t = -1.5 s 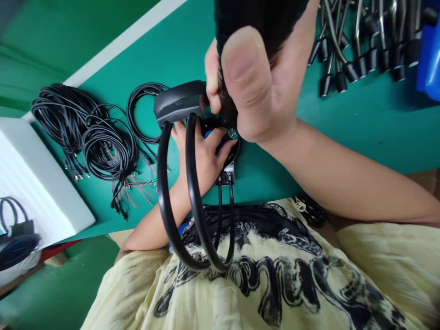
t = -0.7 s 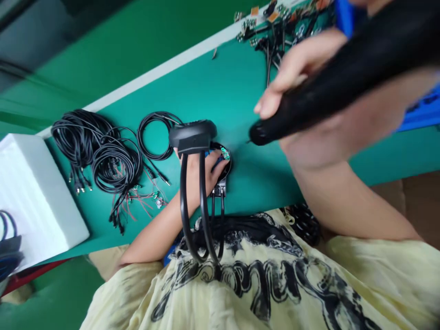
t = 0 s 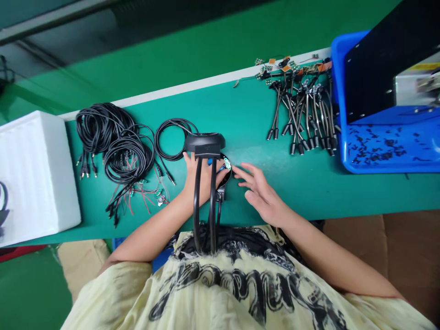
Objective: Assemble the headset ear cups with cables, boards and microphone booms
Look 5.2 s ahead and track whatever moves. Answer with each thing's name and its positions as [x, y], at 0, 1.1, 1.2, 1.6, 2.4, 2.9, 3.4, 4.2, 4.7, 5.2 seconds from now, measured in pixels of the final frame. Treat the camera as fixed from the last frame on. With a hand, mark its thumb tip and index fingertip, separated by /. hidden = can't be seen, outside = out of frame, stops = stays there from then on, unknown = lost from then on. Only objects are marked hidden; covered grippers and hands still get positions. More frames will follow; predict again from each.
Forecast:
black headset with blue ear cup interior: [208, 179] [238, 190] [237, 191] [237, 185] [212, 176] [211, 171] [222, 168] [226, 86] [194, 58] [127, 1]
black headset with blue ear cup interior: [3, 206] [3, 206] [3, 206] [3, 206] [3, 206] [3, 206] [3, 206] [3, 206] [3, 206] outside
coiled black cable: [175, 139] [175, 139] [175, 139] [175, 139] [175, 139] [175, 139] [175, 139] [125, 27] hidden hidden
left hand: [227, 169]/[224, 161] [200, 173]/[210, 167] [203, 176]/[215, 171] [225, 173]/[237, 162] [225, 168]/[227, 138] [225, 170]/[225, 138] [229, 169]/[231, 145] [133, 35]/[135, 34] [55, 170]/[63, 164] outside
right hand: [241, 190]/[239, 162] [235, 190]/[226, 172] [239, 190]/[228, 175] [236, 185]/[235, 185] [231, 150]/[240, 147] [230, 148]/[236, 146] [241, 161]/[228, 153] [215, 76]/[206, 75] unknown

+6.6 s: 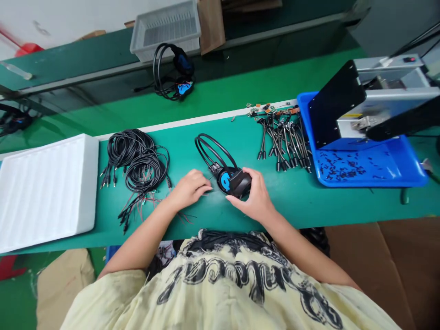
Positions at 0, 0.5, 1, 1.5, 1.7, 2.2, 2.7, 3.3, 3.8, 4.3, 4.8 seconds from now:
black headset with blue ear cup interior: [225, 171] [224, 173] [221, 175] [223, 185] [223, 179] [225, 179] stops
gooseneck microphone boom: hidden hidden hidden hidden hidden [283, 134] [268, 133] [222, 145] stops
left hand: [212, 187]/[210, 188] [209, 180]/[206, 176] [201, 184]/[204, 170] [219, 199]/[227, 185] [218, 192]/[227, 185] [221, 187]/[226, 182] [221, 169]/[222, 152] [229, 156]/[233, 163] [239, 164]/[233, 171] [234, 143]/[250, 144] [245, 160]/[246, 166]
right hand: [228, 195]/[243, 168] [226, 198]/[241, 171] [222, 199]/[237, 171] [249, 192]/[251, 169] [271, 145]/[276, 136] [284, 129]/[285, 126] [279, 134]/[273, 132] [241, 159]/[239, 149] [247, 172]/[246, 170] [240, 173]/[239, 165] [248, 166]/[244, 162]

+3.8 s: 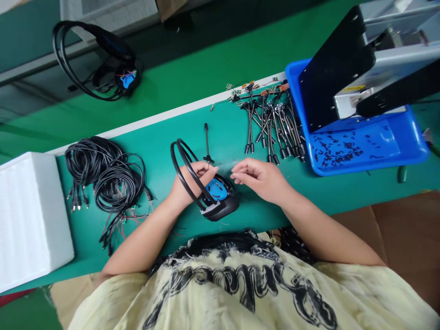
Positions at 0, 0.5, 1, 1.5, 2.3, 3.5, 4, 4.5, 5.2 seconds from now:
black headset with blue ear cup interior: [208, 184] [208, 185] [208, 185] [208, 184] [209, 185] [203, 186] [200, 186] [189, 185] [188, 184]
black electric screwdriver: [400, 92] [400, 92] [400, 92] [400, 92] [400, 92] [400, 92] outside hidden hidden
small green circuit board: hidden [219, 172] [229, 167] [232, 165] [224, 177] [227, 188] [226, 188] [223, 186] [222, 185]
left hand: [222, 169]/[218, 175] [213, 146]/[232, 143] [229, 166]/[231, 168] [230, 170]/[230, 171] [225, 184]/[221, 181] [226, 194]/[229, 196] [225, 192]/[227, 193] [218, 187]/[221, 189] [214, 187]/[221, 190]
right hand: [234, 176]/[232, 172] [225, 180]/[223, 169] [234, 171]/[228, 166] [237, 165]/[233, 160] [227, 175]/[226, 166] [238, 216]/[232, 198] [240, 215]/[235, 192] outside outside

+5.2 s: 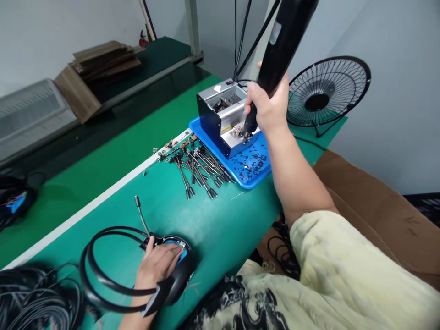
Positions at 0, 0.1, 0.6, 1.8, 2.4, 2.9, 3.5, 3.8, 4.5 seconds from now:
black headset with blue ear cup interior: [141, 270] [142, 269] [138, 271] [144, 268] [153, 258] [161, 257] [166, 251] [165, 252] [165, 255]
black electric screwdriver: [278, 55] [279, 56] [277, 62] [297, 70] [259, 149] [188, 191] [190, 196] [184, 197] [206, 146]
left hand: [174, 253]/[183, 251] [174, 253]/[184, 251] [174, 255]/[185, 251] [179, 249]/[183, 248] [184, 251]/[186, 250] stops
right hand: [253, 80]/[268, 59] [252, 80]/[266, 59] [254, 84]/[266, 60] [266, 86]/[283, 66] [225, 160]/[228, 142] [154, 251]/[165, 229] [157, 254]/[160, 232] [157, 251]/[158, 231] [172, 229]/[150, 223]

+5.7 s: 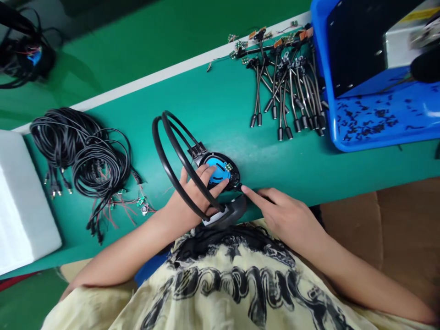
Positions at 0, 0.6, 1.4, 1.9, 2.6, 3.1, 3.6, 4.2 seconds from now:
black headset with blue ear cup interior: [201, 174] [193, 176] [189, 176] [191, 175] [187, 178] [187, 178] [183, 185] [186, 180]
gooseneck microphone boom: [260, 193] [256, 186] [267, 184] [262, 182] [261, 186] [267, 183] stops
left hand: [216, 195]/[229, 180] [216, 194]/[222, 178] [215, 193]/[227, 173] [219, 193]/[227, 171] [212, 200]/[227, 181] [216, 199]/[232, 185] [217, 199]/[232, 187] [218, 190]/[235, 177]
right hand: [269, 206]/[243, 189] [259, 196]/[237, 182] [272, 195]/[248, 180] [264, 191]/[240, 179] [265, 195]/[239, 183] [261, 190]/[239, 181] [255, 194]/[239, 179] [255, 194]/[237, 182]

